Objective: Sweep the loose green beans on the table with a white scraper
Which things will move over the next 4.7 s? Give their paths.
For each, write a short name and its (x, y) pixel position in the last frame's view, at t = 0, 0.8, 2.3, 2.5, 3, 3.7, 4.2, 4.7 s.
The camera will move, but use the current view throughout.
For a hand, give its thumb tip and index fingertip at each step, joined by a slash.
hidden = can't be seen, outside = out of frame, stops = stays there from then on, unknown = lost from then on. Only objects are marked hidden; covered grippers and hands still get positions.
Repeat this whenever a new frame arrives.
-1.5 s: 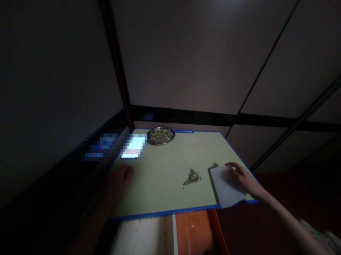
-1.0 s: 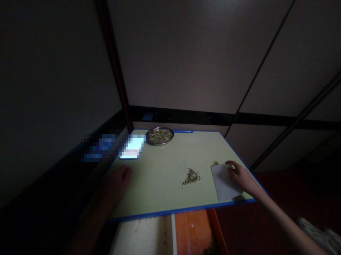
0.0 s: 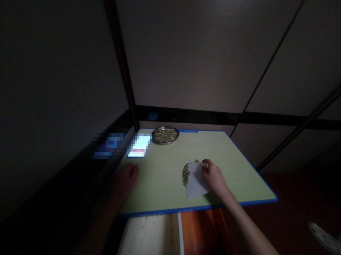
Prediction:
white plastic scraper: (198, 179) (188, 176) (195, 180) (191, 180) (187, 179) (190, 178) (194, 177) (195, 175)
right hand: (204, 167)/(203, 163) (182, 169)/(185, 170) (188, 168)/(190, 169) (184, 167)/(186, 169) (177, 173)/(183, 172) (180, 173)/(186, 173) (183, 173)/(189, 173) (186, 168)/(191, 169)

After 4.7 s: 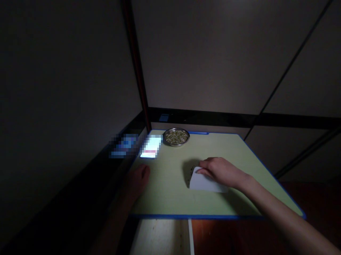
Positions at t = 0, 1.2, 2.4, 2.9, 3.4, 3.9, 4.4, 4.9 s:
white plastic scraper: (207, 181) (182, 191) (168, 198) (167, 201) (187, 164) (192, 154) (205, 157) (218, 168)
right hand: (198, 172)/(203, 174) (175, 175)/(180, 175) (156, 186)/(161, 182) (155, 188)/(161, 184) (190, 150)/(192, 155) (195, 153)/(196, 156) (208, 159)/(199, 160) (223, 169)/(211, 170)

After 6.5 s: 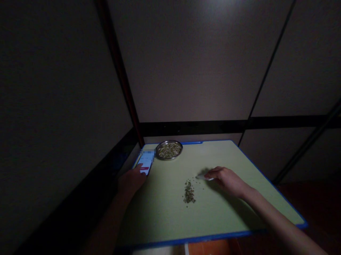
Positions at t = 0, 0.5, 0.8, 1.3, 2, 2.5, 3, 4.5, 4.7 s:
white plastic scraper: (208, 177) (204, 177) (208, 180) (205, 177) (209, 178) (208, 178) hidden (206, 183) (204, 185)
left hand: (143, 173)/(143, 166) (144, 183)/(144, 183) (145, 183)/(145, 182) (145, 183)/(145, 185) stops

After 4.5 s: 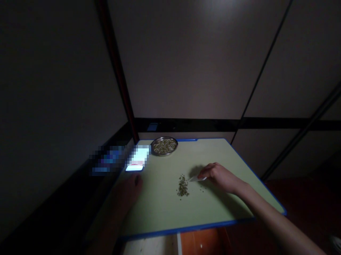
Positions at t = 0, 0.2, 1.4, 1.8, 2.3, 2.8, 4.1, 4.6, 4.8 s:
white plastic scraper: (199, 178) (198, 179) (203, 181) (207, 184) (205, 185) (208, 183) (211, 189) (210, 189) (208, 181)
right hand: (207, 177)/(197, 181) (204, 179)/(196, 182) (207, 180)/(202, 185) (212, 182)/(205, 188) (211, 185)/(206, 190) (211, 184)/(206, 190) (215, 187)/(210, 193) (215, 187)/(208, 192) (215, 181)/(211, 185)

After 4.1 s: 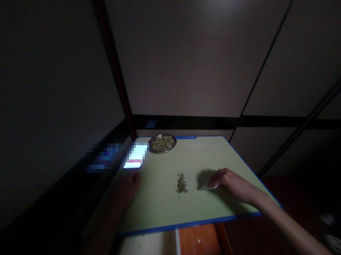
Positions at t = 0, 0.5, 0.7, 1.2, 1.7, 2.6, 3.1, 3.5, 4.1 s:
white plastic scraper: (209, 186) (208, 185) (206, 178) (208, 178) (204, 181) (201, 182) (201, 193) (203, 197) (203, 205)
right hand: (214, 183)/(208, 190) (213, 184)/(206, 189) (213, 177)/(209, 182) (210, 175)/(209, 175) (205, 178)/(204, 175) (202, 179)/(201, 177) (200, 189)/(197, 186) (198, 194)/(196, 190) (196, 201)/(195, 195)

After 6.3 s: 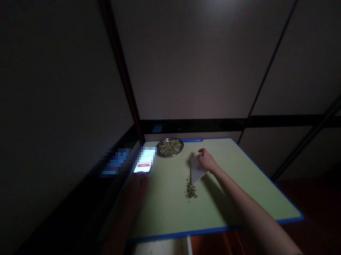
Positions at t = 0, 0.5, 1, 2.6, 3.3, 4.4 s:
right hand: (201, 158)/(199, 152) (199, 157)/(200, 152) (202, 156)/(202, 152) (201, 155)/(200, 150) (200, 156)/(199, 151) (194, 160)/(192, 154)

